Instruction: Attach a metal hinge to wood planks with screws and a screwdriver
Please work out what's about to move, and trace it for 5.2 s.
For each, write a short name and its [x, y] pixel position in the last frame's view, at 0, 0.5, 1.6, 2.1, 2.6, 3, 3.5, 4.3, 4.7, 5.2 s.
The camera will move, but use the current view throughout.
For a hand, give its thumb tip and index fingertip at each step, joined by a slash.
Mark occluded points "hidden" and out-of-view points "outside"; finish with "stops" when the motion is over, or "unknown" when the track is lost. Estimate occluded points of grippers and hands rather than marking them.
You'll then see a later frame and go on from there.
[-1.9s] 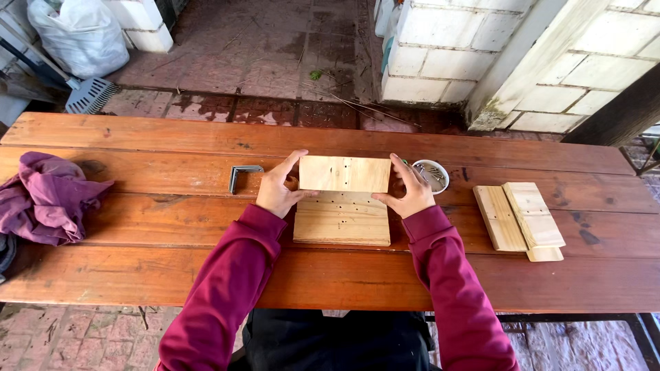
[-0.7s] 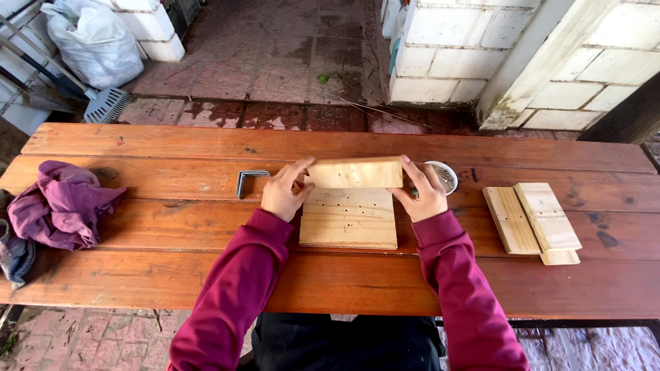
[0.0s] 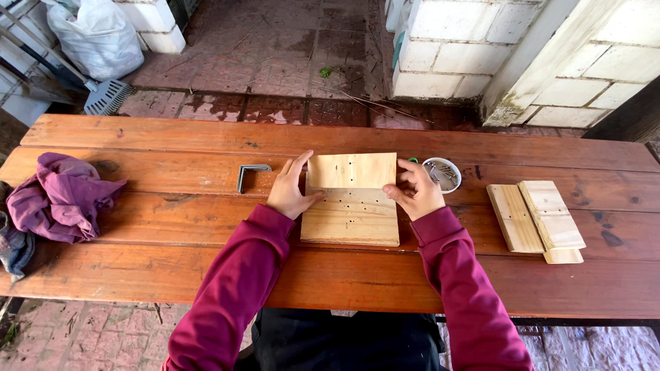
small drilled wooden plank: [352, 171] [350, 187] [351, 188] [351, 188] [351, 188] [351, 188] [351, 187] [354, 191] [345, 192] [345, 192]
metal L-shaped bracket: [247, 170] [247, 170] [247, 170] [253, 168] [253, 165] [334, 174] [354, 183] [345, 186] [338, 191] [339, 186]
left hand: [323, 194]/[312, 150] [328, 210]/[318, 170] [307, 174]/[309, 159] [248, 170]/[249, 164] [250, 162]/[249, 159] [330, 175]/[327, 178] [352, 184]/[356, 171] [357, 194]/[349, 180] [332, 182]/[328, 179] [332, 182]/[322, 180]
right hand: [388, 187]/[401, 163] [399, 180]/[399, 184] [438, 174]/[442, 173] [438, 171]/[445, 169] [369, 192]/[370, 190] [356, 200]/[361, 180] [355, 195]/[358, 192] [362, 212]/[368, 178] [359, 229]/[357, 211] [361, 199]/[363, 189]

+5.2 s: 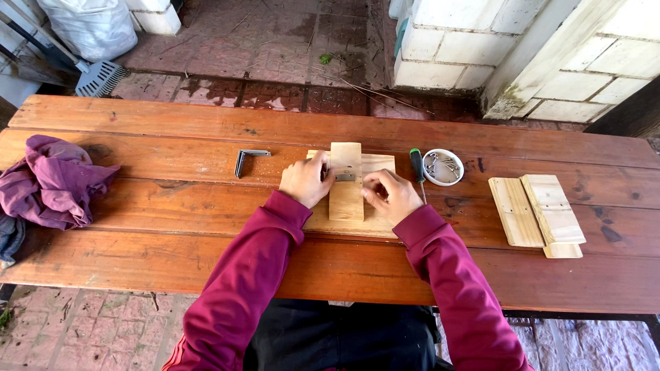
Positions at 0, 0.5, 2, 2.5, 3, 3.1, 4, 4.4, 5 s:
right hand: [362, 190]/[364, 180] [367, 185]/[359, 179] [447, 164]/[450, 159] [443, 159]/[443, 158] [357, 171]/[355, 168] [355, 173]/[355, 168] [351, 174]/[350, 171] [345, 178]/[355, 169] [349, 178]/[357, 171]

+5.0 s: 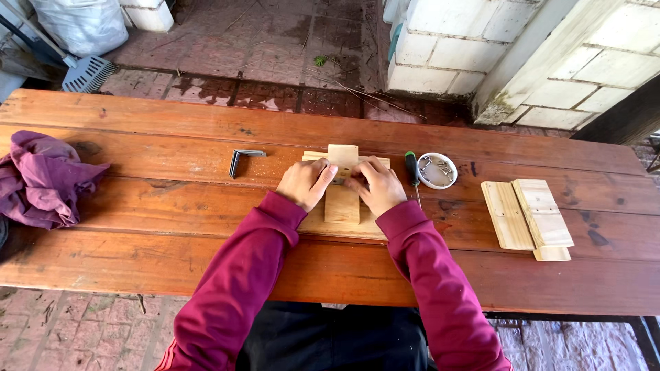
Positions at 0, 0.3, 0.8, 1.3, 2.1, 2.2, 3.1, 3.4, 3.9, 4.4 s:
green and black screwdriver: [415, 182] [415, 182] [415, 182] [415, 182] [412, 142] [396, 132] [388, 138] [394, 136] [377, 127] [370, 135]
right hand: [345, 181]/[353, 173] [347, 178]/[350, 175] [349, 177]/[352, 174] [343, 180]/[351, 174] [413, 150]/[427, 129] [395, 138]/[396, 122] [385, 145]/[381, 127] [391, 141]/[386, 123] [354, 145]/[360, 135] [350, 155]/[354, 151]

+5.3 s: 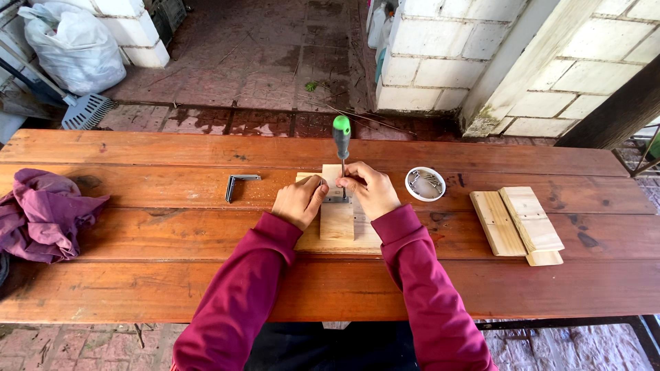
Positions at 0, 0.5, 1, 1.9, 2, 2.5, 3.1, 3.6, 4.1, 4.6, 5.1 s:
green and black screwdriver: [342, 156] [346, 156] [356, 150] [395, 139] [396, 165] [395, 193] stops
left hand: [326, 187]/[323, 190] [325, 196]/[318, 194] [323, 200]/[320, 195] [324, 200]/[318, 195] [323, 200]/[319, 195] [326, 199]/[321, 194] [325, 200]/[322, 194] [327, 196]/[321, 190] stops
right hand: [338, 177]/[341, 174] [336, 179]/[346, 175] [339, 179]/[347, 178] [392, 173]/[395, 168] [401, 196]/[406, 195] [415, 216]/[421, 216] [414, 176]/[418, 172] [416, 152]/[419, 148] [332, 192]/[330, 188] [333, 199]/[334, 192] [333, 198]/[334, 194]

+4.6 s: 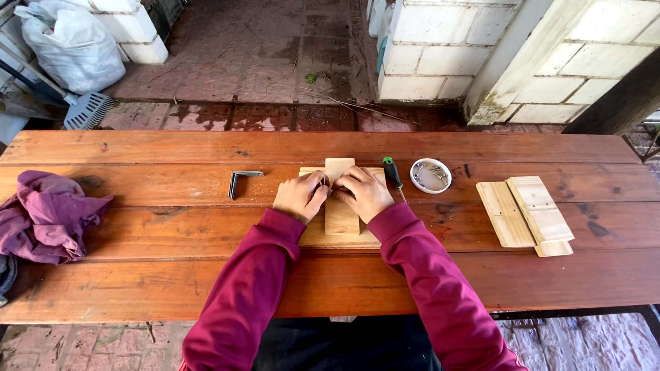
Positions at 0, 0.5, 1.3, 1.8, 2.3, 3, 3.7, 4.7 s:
green and black screwdriver: [396, 180] [396, 180] [396, 180] [404, 163] [413, 145] [358, 142] [339, 142] [343, 143]
left hand: [328, 189]/[324, 184] [327, 189]/[324, 178] [325, 188]/[326, 174] [325, 188]/[324, 177] [324, 187]/[325, 179] [328, 179]/[334, 174] [331, 184]/[333, 178] [330, 179]/[332, 172]
right hand: [336, 193]/[337, 185] [336, 192]/[337, 188] [338, 190]/[338, 185] [357, 172]/[362, 165] [415, 143]/[417, 128] [367, 139]/[360, 123] [332, 145]/[330, 123] [326, 167]/[336, 160]

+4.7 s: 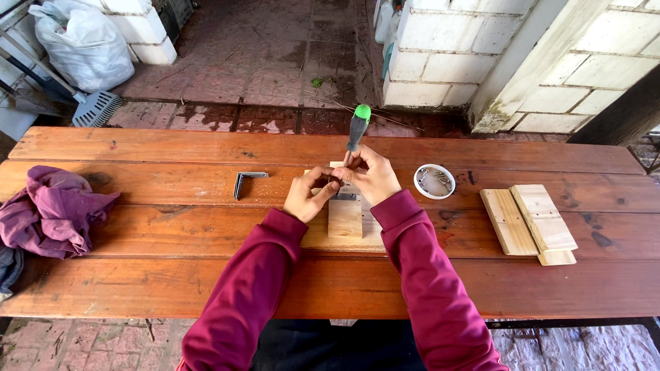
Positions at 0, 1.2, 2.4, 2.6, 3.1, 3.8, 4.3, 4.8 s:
green and black screwdriver: [352, 147] [335, 141] [340, 148] [345, 146] [345, 146] [350, 147] [348, 147] [342, 146]
right hand: [334, 171]/[345, 164] [330, 171]/[330, 163] [330, 169]/[329, 164] [335, 167]/[340, 163] [328, 168]/[329, 164] [331, 167]/[345, 165] [334, 165]/[333, 161] [330, 166]/[334, 161]

